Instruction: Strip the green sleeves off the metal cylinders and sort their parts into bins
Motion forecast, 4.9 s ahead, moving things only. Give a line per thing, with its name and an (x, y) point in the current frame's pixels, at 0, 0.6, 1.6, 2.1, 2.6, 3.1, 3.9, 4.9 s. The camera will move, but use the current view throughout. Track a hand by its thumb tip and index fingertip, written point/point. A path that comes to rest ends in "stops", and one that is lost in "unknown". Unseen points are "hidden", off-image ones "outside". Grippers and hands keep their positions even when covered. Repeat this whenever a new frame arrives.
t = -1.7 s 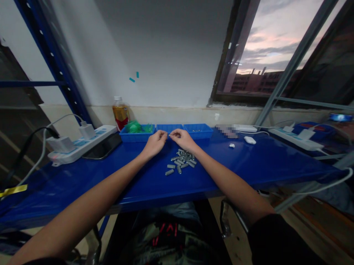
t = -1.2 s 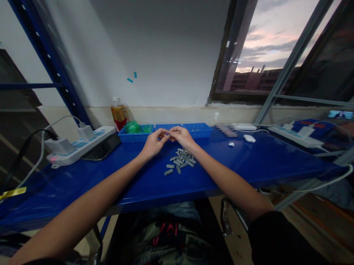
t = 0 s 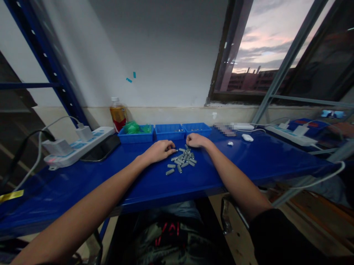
small metal cylinder: hidden (168, 145) (168, 142) (164, 139) (169, 137) hidden hidden hidden
small metal cylinder: hidden hidden hidden hidden hidden (173, 150) (170, 136) (169, 138)
left hand: (176, 151)/(175, 149) (169, 146)/(170, 146) (167, 141)/(167, 146) (163, 136)/(163, 144) (169, 140)/(169, 139) (171, 151)/(173, 150) (173, 141)/(170, 136) (169, 141)/(169, 137)
right hand: (190, 146)/(187, 146) (189, 145)/(184, 141) (170, 142)/(170, 143) (173, 140)/(168, 141) (170, 137)/(170, 140) (197, 126)/(195, 123) (171, 134)/(172, 135) (169, 134)/(170, 143)

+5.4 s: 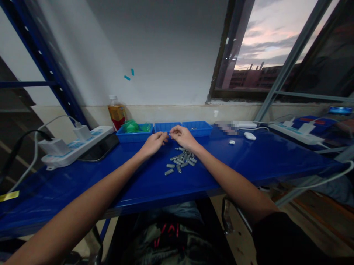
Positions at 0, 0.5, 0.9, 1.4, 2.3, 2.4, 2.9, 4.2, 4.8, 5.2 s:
small metal cylinder: hidden (176, 151) (170, 144) (173, 142) (169, 143) (169, 143) (167, 139) (170, 135) hidden hidden
left hand: (168, 135)/(168, 140) (176, 152)/(178, 150) (166, 145)/(172, 144) (171, 148)/(173, 145) (165, 146)/(167, 146) (165, 147)/(168, 146) (165, 144)/(167, 144) (170, 138)/(169, 135) (183, 156)/(184, 153) (171, 150)/(173, 150)
right hand: (170, 135)/(170, 134) (195, 126)/(192, 125) (183, 135)/(176, 136) (177, 142)/(172, 141) (173, 144)/(171, 146) (172, 145)/(171, 145) (170, 141)/(166, 138) (170, 130)/(170, 140) (194, 125)/(194, 125) (184, 148)/(186, 149)

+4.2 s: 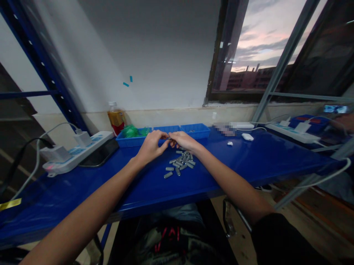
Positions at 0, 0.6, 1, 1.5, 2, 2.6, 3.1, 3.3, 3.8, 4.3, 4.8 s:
small metal cylinder: hidden hidden hidden (173, 152) (171, 142) (169, 136) (171, 137) (171, 138) (168, 137) stops
left hand: (168, 141)/(168, 139) (181, 158)/(183, 156) (170, 153)/(172, 153) (170, 151)/(172, 152) (173, 143)/(170, 148) (172, 139)/(170, 139) (174, 141)/(170, 140) (174, 141)/(171, 140) (167, 141)/(169, 139) (164, 138)/(168, 137) (166, 137)/(167, 136)
right hand: (168, 134)/(169, 143) (192, 128)/(192, 127) (182, 151)/(184, 152) (175, 155)/(177, 154) (173, 145)/(172, 144) (167, 133)/(171, 142) (168, 134)/(173, 143) (170, 134)/(172, 143) (169, 131)/(172, 143) (167, 136)/(167, 142) (167, 139)/(168, 142)

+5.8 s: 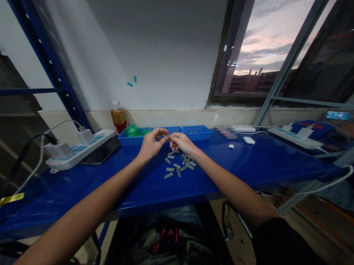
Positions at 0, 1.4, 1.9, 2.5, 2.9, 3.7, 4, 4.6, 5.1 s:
small metal cylinder: (169, 136) (170, 137) (170, 138) (193, 125) hidden hidden hidden hidden hidden
small metal cylinder: hidden hidden hidden hidden hidden hidden (177, 149) (168, 137) (169, 137)
left hand: (169, 138)/(168, 134) (169, 139)/(170, 138) (170, 140)/(171, 140) (172, 150)/(174, 148) (178, 153)/(183, 152) (181, 156)/(181, 158) (175, 151)/(175, 152) (166, 139)/(167, 140) (170, 136)/(169, 141)
right hand: (169, 135)/(170, 141) (170, 133)/(171, 141) (169, 136)/(172, 142) (191, 128)/(191, 127) (190, 131)/(189, 134) (179, 140)/(178, 143) (177, 140)/(176, 143) (170, 137)/(169, 142) (170, 139)/(171, 138)

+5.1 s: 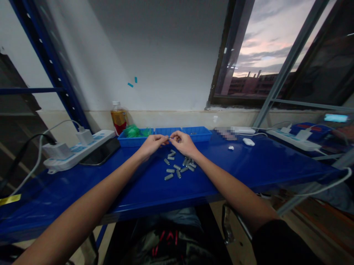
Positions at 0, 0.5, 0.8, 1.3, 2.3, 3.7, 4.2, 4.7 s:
left hand: (170, 137)/(169, 142) (170, 139)/(169, 137) (170, 138)/(170, 138) (171, 137)/(169, 138) (171, 137)/(169, 141) (191, 172)/(191, 156) (168, 158)/(170, 151) (167, 154)/(168, 149)
right hand: (171, 140)/(171, 139) (170, 135)/(172, 141) (171, 137)/(173, 141) (171, 137)/(171, 140) (171, 139)/(170, 138) (185, 137)/(186, 140) (186, 157)/(183, 160) (178, 144)/(173, 147)

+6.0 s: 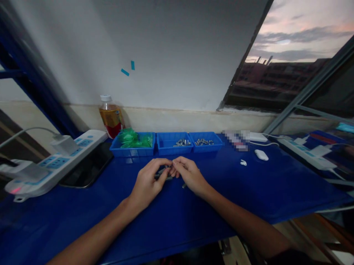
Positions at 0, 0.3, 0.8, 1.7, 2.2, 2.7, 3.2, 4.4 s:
small metal cylinder: hidden hidden hidden hidden (176, 163) (180, 163) (179, 166) (206, 144)
left hand: (168, 170)/(170, 165) (172, 169)/(172, 165) (171, 173)/(176, 169) (175, 175)/(174, 178) (174, 168)/(175, 163) (179, 171)/(180, 161) (182, 166)/(179, 169) (188, 170)/(191, 165)
right hand: (171, 162)/(171, 168) (175, 167)/(175, 167) (177, 167)/(177, 170) (196, 144)/(197, 138) (182, 157)/(180, 162) (181, 163)/(181, 170) (183, 169)/(181, 167) (204, 147)/(202, 145)

